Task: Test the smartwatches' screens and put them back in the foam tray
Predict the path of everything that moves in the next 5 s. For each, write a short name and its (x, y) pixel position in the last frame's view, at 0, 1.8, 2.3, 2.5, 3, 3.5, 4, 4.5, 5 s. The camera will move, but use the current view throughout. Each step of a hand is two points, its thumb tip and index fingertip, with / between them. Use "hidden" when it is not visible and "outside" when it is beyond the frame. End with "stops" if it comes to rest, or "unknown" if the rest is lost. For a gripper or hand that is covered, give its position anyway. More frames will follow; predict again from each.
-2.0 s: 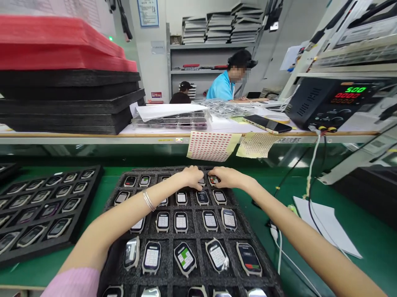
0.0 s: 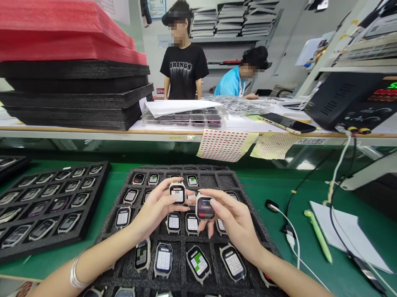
silver smartwatch with yellow tag: (177, 194) hidden hidden hidden (173, 192) (171, 197) (169, 196) (169, 199) (169, 201)
silver smartwatch: (205, 207) hidden hidden (228, 205) (198, 190) (199, 200) (196, 201) (199, 203) (200, 207)

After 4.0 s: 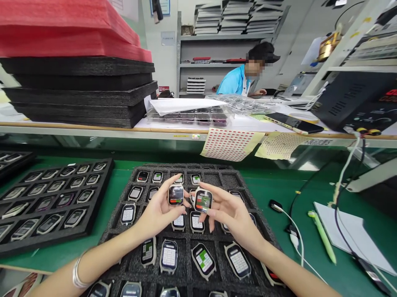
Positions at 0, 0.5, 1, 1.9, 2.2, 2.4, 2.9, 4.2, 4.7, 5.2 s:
silver smartwatch with yellow tag: (176, 195) (176, 198) (176, 200) (179, 199) (201, 181) (215, 176) (214, 180) stops
silver smartwatch: (203, 200) (206, 202) (206, 206) (218, 188) (230, 179) stops
silver smartwatch: (219, 199) (219, 199) (219, 199) (219, 199) (219, 199) (219, 199) (219, 201) (185, 199) (183, 204) (182, 203)
silver smartwatch: (238, 199) (238, 199) (238, 199) (238, 199) (238, 199) (238, 199) (238, 201) (210, 188) (211, 192) (210, 197)
left hand: (187, 205)/(182, 174) (183, 207)/(184, 180) (185, 205)/(184, 184) (192, 212)/(183, 177) (209, 193)/(207, 173) (220, 184)/(218, 170) (220, 205)/(218, 196) (185, 200)/(192, 185) (191, 215)/(191, 190) (189, 206)/(190, 191)
right hand: (206, 207)/(200, 183) (210, 204)/(201, 185) (210, 201)/(201, 189) (219, 197)/(215, 173) (229, 183)/(226, 172) (232, 186)/(228, 170) (243, 211)/(235, 196) (212, 191)/(209, 173) (212, 193)/(208, 176) (212, 199)/(207, 180)

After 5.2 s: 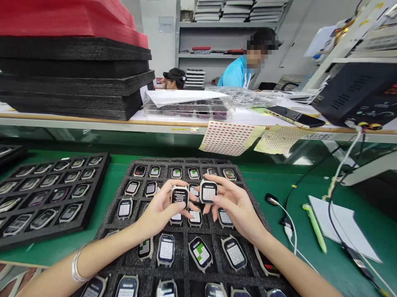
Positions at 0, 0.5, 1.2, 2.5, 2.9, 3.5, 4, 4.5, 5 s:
silver smartwatch: (208, 192) (211, 198) (209, 201) hidden hidden (202, 192) (209, 199) stops
right hand: (211, 195)/(206, 175) (210, 192)/(206, 185) (210, 208)/(206, 186) unknown

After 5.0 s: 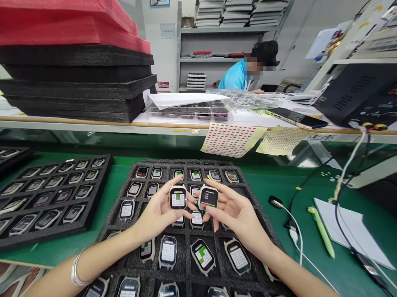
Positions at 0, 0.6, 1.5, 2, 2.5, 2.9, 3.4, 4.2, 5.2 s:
silver smartwatch: (178, 198) (177, 202) (189, 201) (220, 197) hidden hidden hidden (218, 196) (218, 196)
silver smartwatch: (208, 198) (209, 205) (231, 196) (245, 198) (240, 195) stops
silver smartwatch: (196, 193) (196, 193) (196, 193) (195, 193) (195, 193) (198, 185) (203, 197) (204, 201) hidden
left hand: (188, 207)/(184, 175) (187, 201)/(189, 183) (199, 212)/(192, 179) (227, 207)/(221, 188) (174, 199)/(176, 191) (180, 194)/(182, 183) (183, 207)/(184, 187) (183, 196)/(188, 185) (185, 197)/(188, 183)
right hand: (208, 208)/(205, 179) (211, 203)/(203, 185) (228, 204)/(225, 181) (241, 200)/(231, 182) (198, 200)/(197, 193) (195, 196)/(193, 179) (198, 207)/(201, 188) (205, 198)/(200, 187) unknown

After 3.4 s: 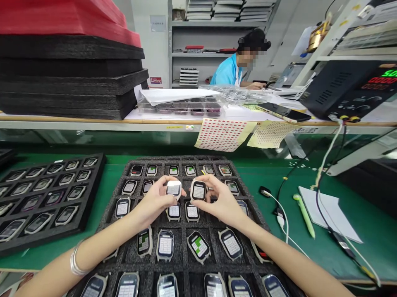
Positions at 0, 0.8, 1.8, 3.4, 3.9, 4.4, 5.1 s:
silver smartwatch: (174, 190) (174, 194) (175, 194) hidden (175, 191) (176, 198) (174, 198)
silver smartwatch: (198, 191) (200, 194) hidden (224, 182) (202, 184) (203, 194) (202, 199)
left hand: (179, 201)/(179, 182) (178, 190)/(183, 180) (181, 191)/(184, 178) unknown
right hand: (194, 200)/(196, 182) (200, 191)/(195, 181) unknown

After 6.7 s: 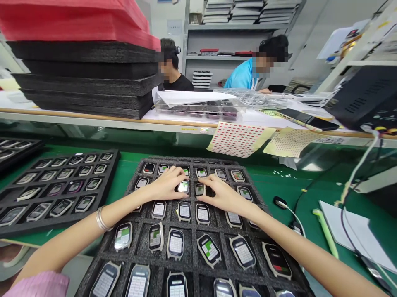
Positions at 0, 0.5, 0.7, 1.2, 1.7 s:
silver smartwatch: (200, 190) (204, 187) (205, 187) (195, 169) hidden
silver smartwatch: (142, 183) (138, 182) (137, 181) (116, 163) (135, 182)
silver smartwatch with yellow tag: (160, 186) (160, 186) (160, 186) (160, 178) (178, 174)
left hand: (187, 196)/(191, 181) (138, 186)/(148, 177) (140, 187)/(145, 178) (131, 169)/(130, 159) (154, 192)/(155, 171)
right hand: (199, 197)/(196, 181) (204, 189)/(200, 183) (203, 189)/(198, 178) (161, 181)/(157, 177) (174, 181)/(171, 167)

